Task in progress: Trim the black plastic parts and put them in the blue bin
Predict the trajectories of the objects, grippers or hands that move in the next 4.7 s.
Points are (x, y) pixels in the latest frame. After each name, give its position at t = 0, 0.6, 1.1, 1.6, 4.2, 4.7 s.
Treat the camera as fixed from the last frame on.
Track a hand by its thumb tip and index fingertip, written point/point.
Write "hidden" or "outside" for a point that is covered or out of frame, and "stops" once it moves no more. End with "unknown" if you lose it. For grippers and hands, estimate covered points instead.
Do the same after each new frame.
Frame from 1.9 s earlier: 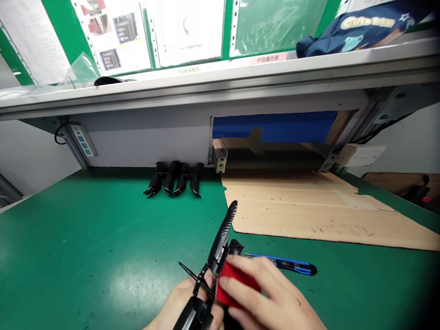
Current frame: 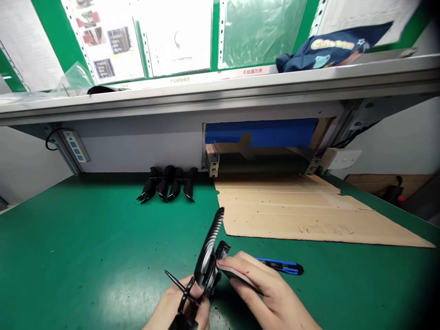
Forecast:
red sanding pad: (237, 273) (224, 286) stops
black plastic molding sprue: (188, 292) (199, 303) hidden hidden hidden outside
curved black plastic shells: (209, 247) (226, 310) hidden hidden hidden hidden
left hand: (203, 280)/(209, 288) (208, 328)/(205, 319) unknown
right hand: (240, 273)/(222, 270) (228, 306)/(226, 288) unknown

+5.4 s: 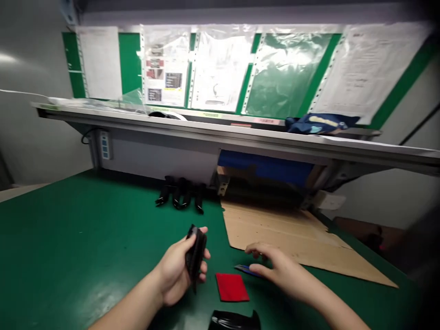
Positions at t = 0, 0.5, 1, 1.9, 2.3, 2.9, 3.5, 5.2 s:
blue utility knife: (249, 270) (257, 256) (281, 269) (262, 282) (254, 287) (285, 276) hidden hidden
curved black plastic shells: (195, 254) (214, 282) (226, 307) (230, 304) (219, 286) (220, 292) (227, 299) outside
left hand: (196, 232)/(205, 230) (220, 262)/(227, 287) (238, 287)/(244, 320) (232, 290)/(230, 309) (224, 264)/(227, 266) (229, 268)/(229, 277) (236, 276)/(238, 289) unknown
right hand: (250, 260)/(245, 251) (258, 258)/(254, 262) (240, 300)/(240, 285) (260, 295)/(266, 316) (233, 287)/(245, 290) (230, 282)/(243, 289) (261, 294)/(262, 312) outside

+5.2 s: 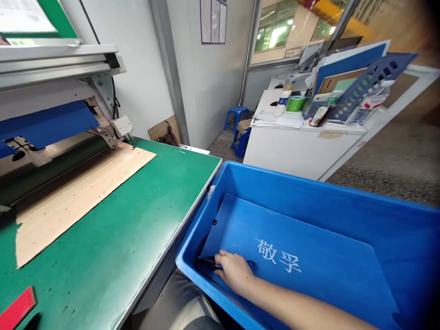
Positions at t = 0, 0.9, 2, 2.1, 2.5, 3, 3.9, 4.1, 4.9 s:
blue utility knife: (250, 266) (205, 217) outside outside outside outside outside outside outside
curved black plastic shells: (208, 264) (198, 276) hidden hidden hidden hidden hidden hidden hidden
right hand: (215, 271)/(218, 266) (184, 221)/(185, 217) outside outside outside outside outside outside outside

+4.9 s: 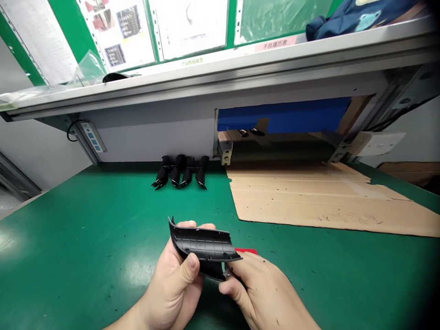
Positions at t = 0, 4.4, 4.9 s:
blue utility knife: (229, 272) (245, 206) (304, 239)
black plastic molding sprue: hidden (195, 163) (175, 208)
right hand: (220, 283)/(228, 284) (218, 195)/(220, 199) (256, 244)/(248, 222)

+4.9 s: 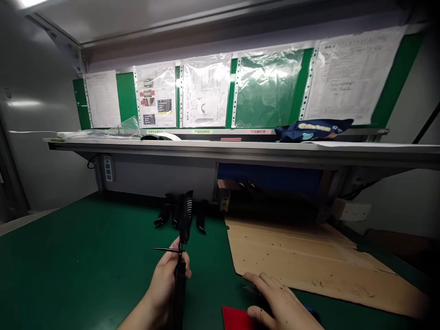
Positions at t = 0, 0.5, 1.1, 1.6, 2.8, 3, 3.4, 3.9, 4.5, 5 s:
red sanding pad: (238, 319) (233, 317) (226, 313) (234, 295) (245, 292) (245, 314) (240, 312) stops
blue utility knife: (289, 300) (286, 308) stops
black plastic molding sprue: (179, 251) (189, 274) (204, 293) (208, 292) (212, 299) (204, 290) outside (221, 322) (227, 303) (226, 290)
curved black plastic shells: (178, 295) (184, 315) outside outside outside outside outside outside outside (185, 326)
curved black plastic shells: (186, 217) (204, 246) (223, 264) (225, 263) (229, 268) (221, 256) outside (256, 307) (277, 278) (245, 303)
left hand: (182, 248)/(187, 252) (199, 278)/(199, 319) (208, 298)/(217, 314) (210, 297)/(220, 315) (213, 304)/(221, 303) (201, 279)/(210, 270) outside outside (208, 281)/(197, 306) (217, 301)/(214, 322)

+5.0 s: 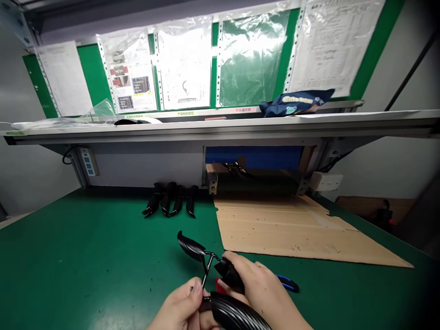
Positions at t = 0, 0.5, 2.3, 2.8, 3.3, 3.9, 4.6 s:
blue utility knife: (286, 282) (286, 282) (286, 282) (286, 282) (286, 282) (243, 245) (265, 269)
black plastic molding sprue: (208, 268) (192, 270) (118, 264) outside hidden hidden hidden
curved black plastic shells: (171, 306) (162, 304) hidden hidden (198, 300) (193, 292) (205, 321)
curved black plastic shells: (231, 274) (219, 311) hidden hidden hidden (223, 293) hidden
left hand: (202, 277)/(202, 296) (177, 247)/(169, 269) (154, 228)/(157, 239) (172, 247)/(177, 229) (199, 284)/(220, 284) (187, 262)/(199, 253) (211, 296)/(222, 319)
right hand: (227, 280)/(223, 261) (228, 311)/(221, 284) unknown

